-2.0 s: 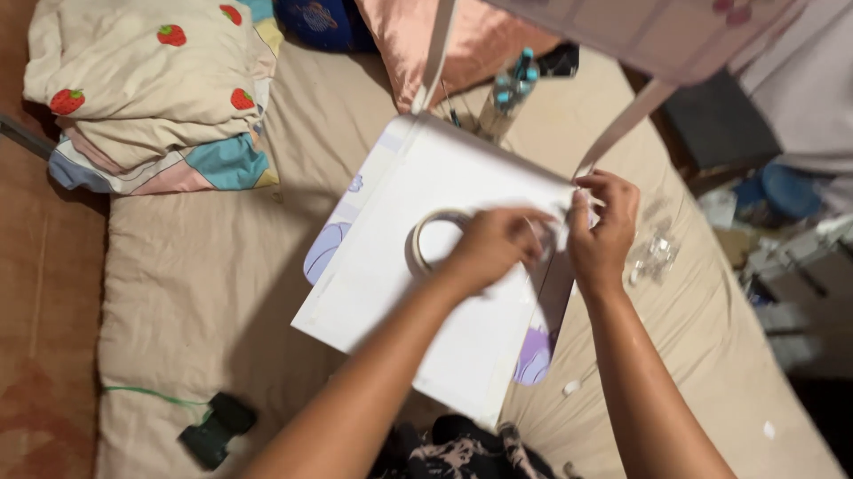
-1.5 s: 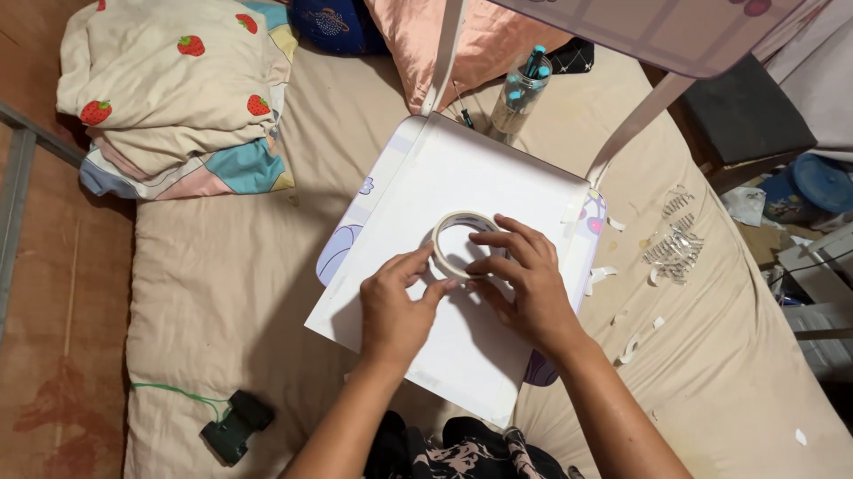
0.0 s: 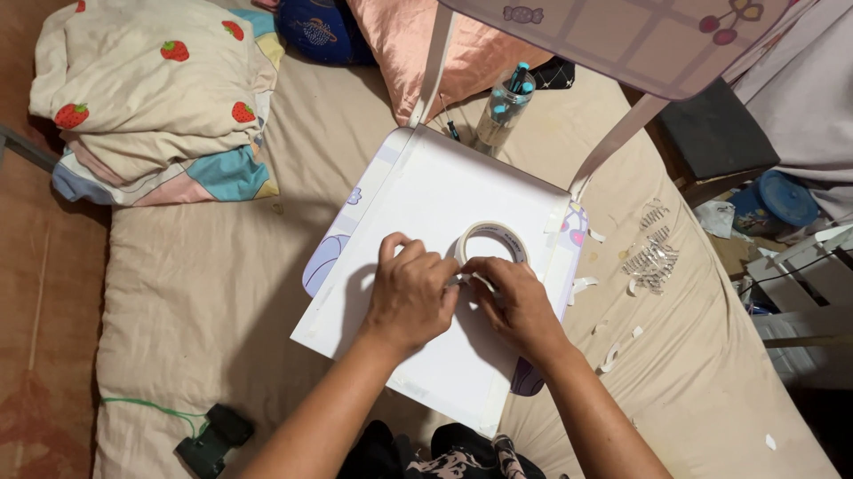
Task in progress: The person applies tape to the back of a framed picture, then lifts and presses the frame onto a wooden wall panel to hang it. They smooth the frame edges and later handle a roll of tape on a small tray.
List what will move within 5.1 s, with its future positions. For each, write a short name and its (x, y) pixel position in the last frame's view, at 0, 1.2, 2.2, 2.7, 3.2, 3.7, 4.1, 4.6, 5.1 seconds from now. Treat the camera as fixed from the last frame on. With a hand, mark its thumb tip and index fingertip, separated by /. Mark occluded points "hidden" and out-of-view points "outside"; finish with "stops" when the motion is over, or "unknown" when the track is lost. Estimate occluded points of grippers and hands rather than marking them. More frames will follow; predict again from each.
roll of white tape: (492, 255) (491, 237) (478, 273) (473, 279) (487, 298) stops
short strip of tape: hidden hidden (499, 268) (571, 205) (545, 184) (532, 190) stops
left hand: (455, 286)/(452, 276) (469, 260)/(462, 271) (495, 274)/(513, 197) (512, 226)/(502, 189) (532, 305)/(516, 253) (533, 303)/(515, 251) (533, 302)/(517, 250) (524, 279)/(511, 234) (520, 197)/(505, 174)
right hand: (477, 288)/(471, 265) (488, 249)/(506, 242) (524, 263)/(526, 257) (595, 216)/(599, 219) (574, 189)/(573, 191) (553, 196)/(558, 197) (553, 195)/(555, 197) (540, 194)/(568, 200) (542, 193)/(569, 198)

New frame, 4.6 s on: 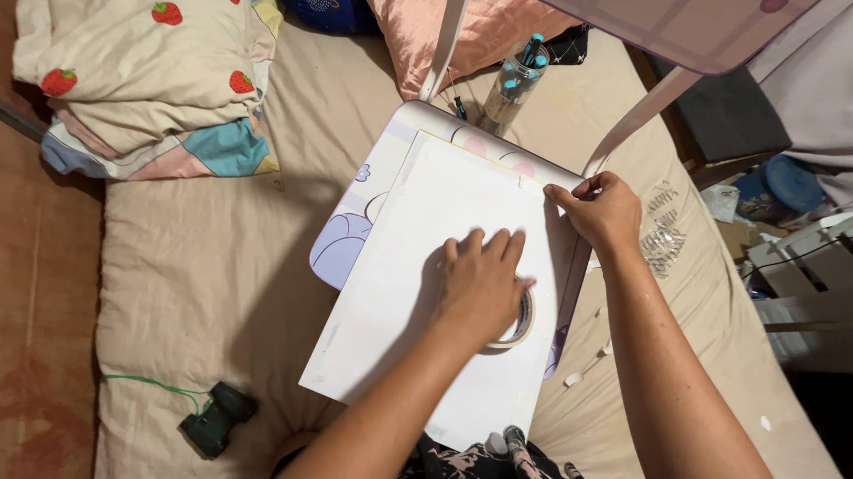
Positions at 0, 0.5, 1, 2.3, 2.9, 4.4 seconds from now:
roll of white tape: (496, 311) (496, 311) (496, 311) (512, 281) (514, 281) (491, 297)
short strip of tape: hidden hidden hidden (480, 279) (470, 287) (434, 261)
left hand: (531, 282)/(520, 234) (531, 195)/(514, 169) (480, 203)/(483, 185) (468, 272)/(458, 275) (467, 297)/(463, 266) (434, 265)/(455, 251)
right hand: (550, 192)/(578, 200) (552, 191)/(579, 197) (529, 357)/(505, 321) (509, 303)/(506, 272) (493, 300)/(486, 280) (471, 307)/(476, 277)

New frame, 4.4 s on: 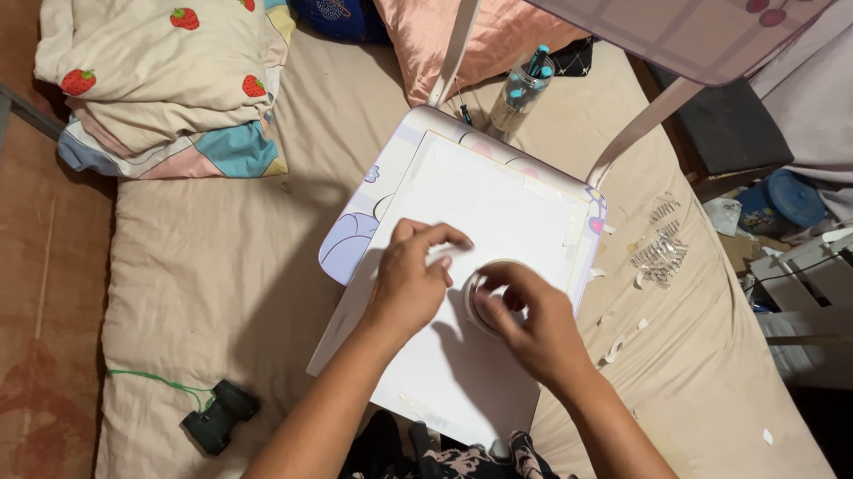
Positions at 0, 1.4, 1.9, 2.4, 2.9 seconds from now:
short strip of tape: (446, 254) (491, 157) (475, 155) stops
left hand: (447, 258)/(467, 245) (474, 150)/(479, 144) (464, 144)/(440, 128) (461, 142)/(425, 129) (461, 144)/(426, 129)
right hand: (480, 300)/(485, 272) (505, 164)/(508, 165) (493, 158)/(494, 158) (489, 155)/(521, 142) (485, 153)/(519, 143)

